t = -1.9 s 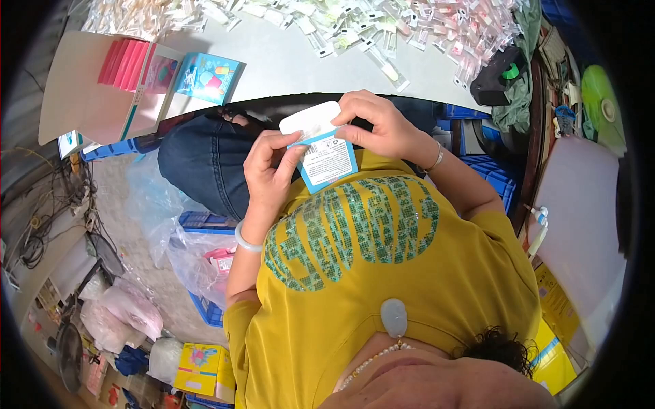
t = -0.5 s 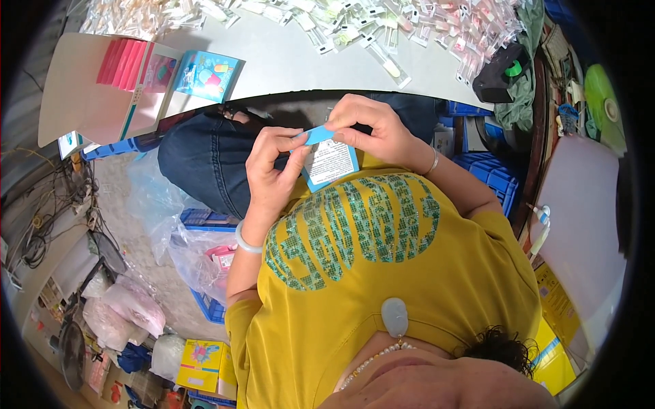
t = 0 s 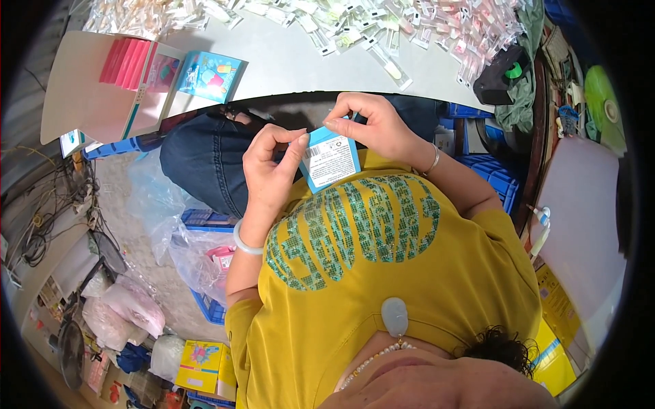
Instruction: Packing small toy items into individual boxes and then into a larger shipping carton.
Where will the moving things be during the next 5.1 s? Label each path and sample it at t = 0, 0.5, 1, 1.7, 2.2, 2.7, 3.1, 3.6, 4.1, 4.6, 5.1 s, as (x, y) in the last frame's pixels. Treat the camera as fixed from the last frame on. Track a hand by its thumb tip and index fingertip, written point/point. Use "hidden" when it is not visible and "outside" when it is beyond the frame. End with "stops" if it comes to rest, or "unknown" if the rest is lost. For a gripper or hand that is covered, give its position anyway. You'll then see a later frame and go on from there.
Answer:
small blue popsicle-print box: (330, 160) (328, 159) (327, 161) (216, 86) (214, 73) (213, 74) (206, 77) stops
small blue popsicle-print box: hidden hidden hidden hidden outside outside (250, 56) (232, 132) (216, 141) (217, 146) (241, 147)
left hand: (303, 139)/(299, 139) (301, 133)/(298, 134) (307, 163)/(300, 145) (228, 118)/(220, 105) (244, 104)/(220, 83) (246, 105)/(220, 84) (251, 85)/(242, 57) (246, 146)/(240, 100) (205, 169)/(224, 108) (205, 170)/(221, 113) (227, 170)/(246, 114)
right hand: (329, 129)/(328, 127) (327, 128)/(331, 130) (339, 145)/(330, 132) (259, 84)/(243, 75) outside outside (293, 35)/(258, 56) (225, 10)/(214, 10) (199, 7)/outside (211, 11)/(223, 6) (275, 56)/(275, 26)

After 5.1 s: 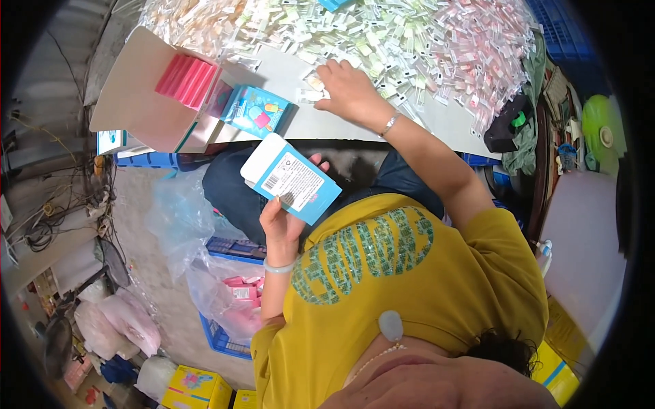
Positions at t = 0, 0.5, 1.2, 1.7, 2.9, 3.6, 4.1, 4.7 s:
small blue popsicle-print box: (292, 181) (309, 181) (338, 173) (344, 171) (361, 170) (345, 173) (345, 179) (339, 180)
bunch of small wrapped toys: (313, 87) (326, 96) (441, 84) (378, 142) (377, 112) (347, 115) (344, 125) (338, 134)
left hand: (277, 200)/(294, 153) (284, 203)/(307, 152) (315, 175)/(345, 150) (339, 170)/(351, 149) (360, 188)/(377, 150) (340, 189)/(359, 156) (333, 185)/(361, 157) (319, 186)/(351, 152)
right hand: (319, 103)/(321, 74) (332, 111)/(328, 96) (430, 85)/(433, 75) (366, 158)/(357, 142) (366, 92)/(360, 104) (334, 110)/(327, 112) (333, 113)/(327, 119) (343, 138)/(322, 130)

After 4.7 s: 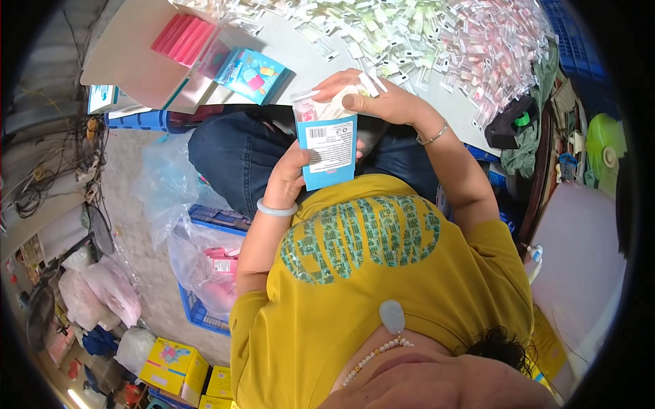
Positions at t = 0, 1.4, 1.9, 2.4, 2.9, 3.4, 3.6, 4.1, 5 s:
small blue popsicle-print box: (329, 149) (344, 169) (344, 173) stops
left hand: (307, 153)/(345, 124) (326, 159)/(298, 122) (326, 172)/(316, 160) (317, 170)/(321, 155) (321, 170)/(321, 161) (325, 168)/(322, 140) (322, 170)/(326, 152) (329, 168)/(322, 161) (330, 180)/(321, 160)
right hand: (337, 105)/(316, 97) (350, 149)/(342, 145) (362, 156)/(353, 144) (360, 150)/(357, 148) (361, 164)/(362, 153) (358, 158)/(348, 138) (361, 159)/(351, 149) (356, 162)/(349, 149) (359, 167)/(347, 150)

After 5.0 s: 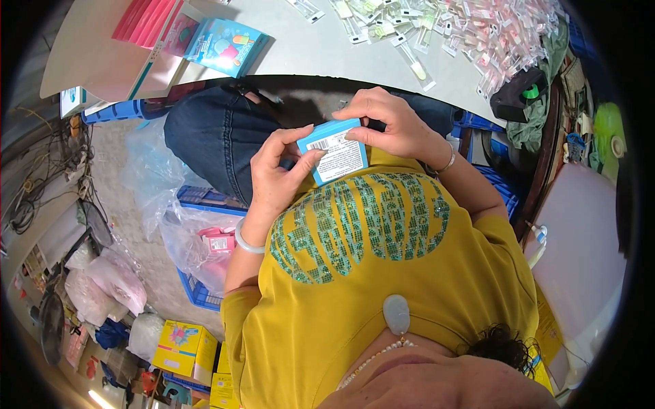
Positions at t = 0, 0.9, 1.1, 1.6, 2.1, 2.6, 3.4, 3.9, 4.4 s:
small blue popsicle-print box: (336, 151) (221, 42) stops
small blue popsicle-print box: hidden outside outside outside (284, 39) (244, 67) (220, 95) (195, 118) (241, 101)
left hand: (320, 154)/(309, 133) (228, 68)/(224, 55) (248, 75)/(239, 58) (252, 65)/(232, 44) (231, 71)/(273, 45) (220, 101)/(271, 44) (213, 127)/(245, 70) (190, 152)/(217, 91) (236, 125)/(246, 80)
right hand: (352, 139)/(337, 120) (350, 19)/(342, 4) outside outside (312, 63)/(288, 62) outside outside outside (314, 33)/(308, 8)

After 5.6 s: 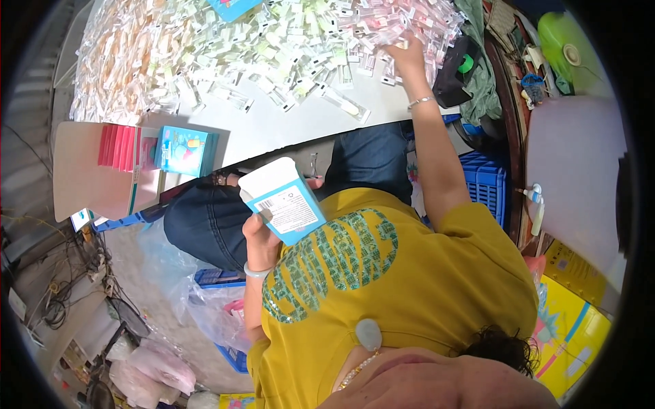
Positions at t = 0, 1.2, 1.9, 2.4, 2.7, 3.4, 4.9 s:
small blue popsicle-print box: (285, 202) (299, 191) (297, 193) (299, 202) (298, 203) (295, 203) (300, 210)
bunch of small wrapped toys: (397, 43) (265, 143) (283, 159) (282, 169) (276, 172) hidden hidden
left hand: (253, 218)/(290, 172) (266, 198)/(314, 164) (271, 192)/(295, 168) (280, 200)/(250, 171) (282, 205)/(248, 174) (279, 206)/(245, 184) (282, 205)/(269, 192)
right hand: (385, 46)/(399, 34) (250, 150)/(246, 144) (284, 139)/(275, 158) (285, 163)/(278, 157) (278, 164)/(277, 159) (303, 174)/(290, 167) (310, 180)/(291, 180)

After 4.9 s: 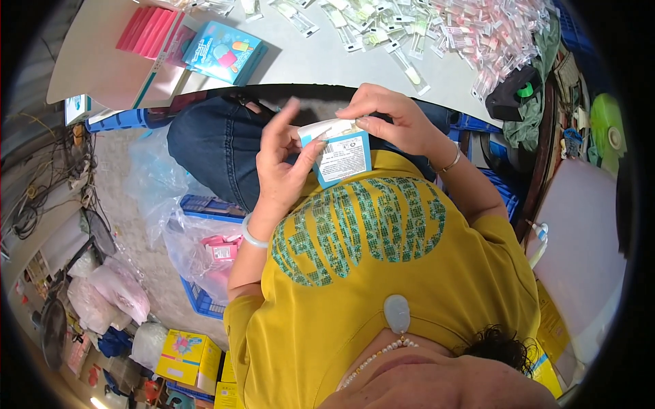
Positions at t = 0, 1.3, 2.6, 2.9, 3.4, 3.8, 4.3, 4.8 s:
small blue popsicle-print box: (340, 154) (337, 152) (342, 157) (342, 158) (342, 157) (343, 157) (340, 159) (267, 91)
left hand: (322, 143)/(312, 124) (316, 149)/(287, 129) (324, 158)/(320, 141) (326, 149)/(321, 136) (316, 131)/(313, 133) (319, 144)/(316, 130) (324, 162)/(314, 141) (256, 109)/(239, 94)
right hand: (361, 127)/(343, 119) (352, 134)/(345, 107) (358, 145)/(350, 135) (356, 139)/(346, 127) (348, 128)/(342, 125) (353, 133)/(341, 124) (356, 146)/(338, 131) (370, 92)/(354, 69)

